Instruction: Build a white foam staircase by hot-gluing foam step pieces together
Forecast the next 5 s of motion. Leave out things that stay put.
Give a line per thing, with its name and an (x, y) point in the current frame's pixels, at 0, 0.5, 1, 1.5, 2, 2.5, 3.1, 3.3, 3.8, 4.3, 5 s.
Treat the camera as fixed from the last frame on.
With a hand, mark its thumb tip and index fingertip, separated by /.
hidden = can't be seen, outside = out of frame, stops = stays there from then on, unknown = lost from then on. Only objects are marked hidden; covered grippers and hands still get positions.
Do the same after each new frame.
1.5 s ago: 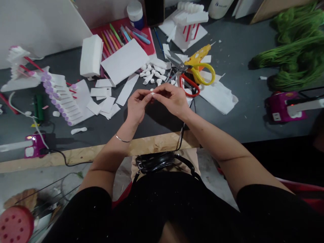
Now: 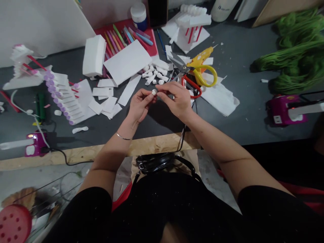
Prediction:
small white foam piece: (154, 92) (154, 92) (154, 96) (155, 96) (155, 98) (155, 98) (156, 96) (154, 95) (150, 90) stops
left hand: (154, 95)/(148, 98) (154, 97)/(148, 97) (156, 99)/(150, 99) (157, 98)/(149, 99) (157, 96)/(150, 100) (157, 97)/(151, 96) (162, 100)/(154, 97) (158, 99)/(153, 98) (148, 93)/(149, 94) (148, 95)/(151, 91) (144, 96)/(149, 86)
right hand: (157, 95)/(153, 91) (158, 93)/(154, 89) (153, 98)/(154, 98) (153, 100)/(151, 95) (153, 100)/(152, 98) (153, 102)/(152, 99) (156, 97)/(155, 98) (157, 97)/(153, 96) (163, 88)/(162, 83) (167, 84)/(164, 81) (170, 85)/(166, 81)

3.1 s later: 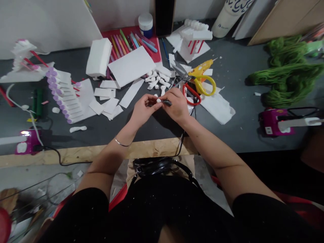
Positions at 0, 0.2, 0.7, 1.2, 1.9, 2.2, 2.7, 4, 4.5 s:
small white foam piece: (158, 101) (156, 100) (152, 94) (152, 95) (153, 95) (153, 95) (135, 91) (112, 103) hidden
left hand: (164, 105)/(156, 101) (161, 103)/(155, 102) (150, 97)/(151, 98) (150, 98)/(153, 95) (146, 100)/(152, 90) (150, 94)/(152, 92) (136, 92)/(138, 88) (115, 104)/(117, 103) (146, 106)/(147, 107)
right hand: (158, 101)/(157, 102) (159, 102)/(155, 101) (166, 94)/(165, 89) (170, 90)/(167, 87) (172, 91)/(169, 87) (168, 94)/(169, 102) (178, 89)/(171, 98) (211, 86)/(212, 90) (189, 92)/(193, 84)

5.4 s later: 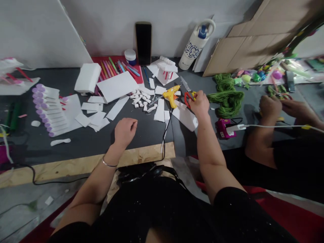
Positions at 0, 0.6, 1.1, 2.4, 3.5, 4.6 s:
yellow hot glue gun: (171, 95) (180, 88) (178, 88) (145, 113) (147, 115) (141, 127)
white foam staircase with purple dots: (55, 110) (55, 110) (55, 110) (55, 110) hidden (67, 116)
white rectangular foam step: (97, 118) (97, 118) (97, 118) (102, 120) (131, 130) (132, 128)
left hand: (135, 123)/(136, 123) (132, 126)/(134, 126) (140, 116)/(142, 116) (107, 124)/(101, 120) unknown
right hand: (191, 101)/(193, 98) (179, 95)/(181, 92) (177, 97)/(178, 97) (144, 116)/(149, 114) (144, 117)/(145, 114) (140, 134)/(145, 135)

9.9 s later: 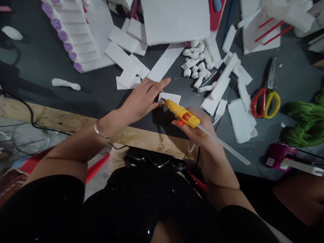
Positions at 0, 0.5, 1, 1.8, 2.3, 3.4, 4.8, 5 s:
yellow hot glue gun: (183, 113) (184, 113) (188, 112) (193, 110) (193, 111) (207, 104) (210, 99) (210, 99)
white rectangular foam step: (128, 76) (128, 76) (128, 76) (128, 76) (128, 76) (128, 76) (165, 89) (164, 89)
left hand: (159, 103)/(169, 80) (160, 103)/(168, 80) (159, 103)/(167, 80) (158, 101)/(165, 78) (158, 101)/(164, 79) (160, 104)/(163, 77) (162, 98)/(161, 89) (159, 96)/(159, 89)

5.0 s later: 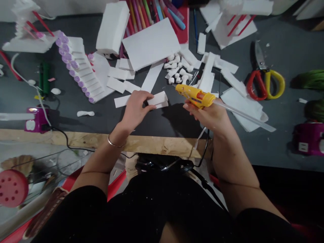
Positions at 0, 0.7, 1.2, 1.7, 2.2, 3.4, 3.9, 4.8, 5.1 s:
left hand: (154, 105)/(152, 100) (153, 105)/(153, 100) (153, 105)/(153, 99) (153, 104)/(154, 100) (155, 106)/(154, 101) (157, 103)/(155, 100) (156, 103)/(155, 98) (154, 107)/(164, 104) (154, 106)/(162, 103)

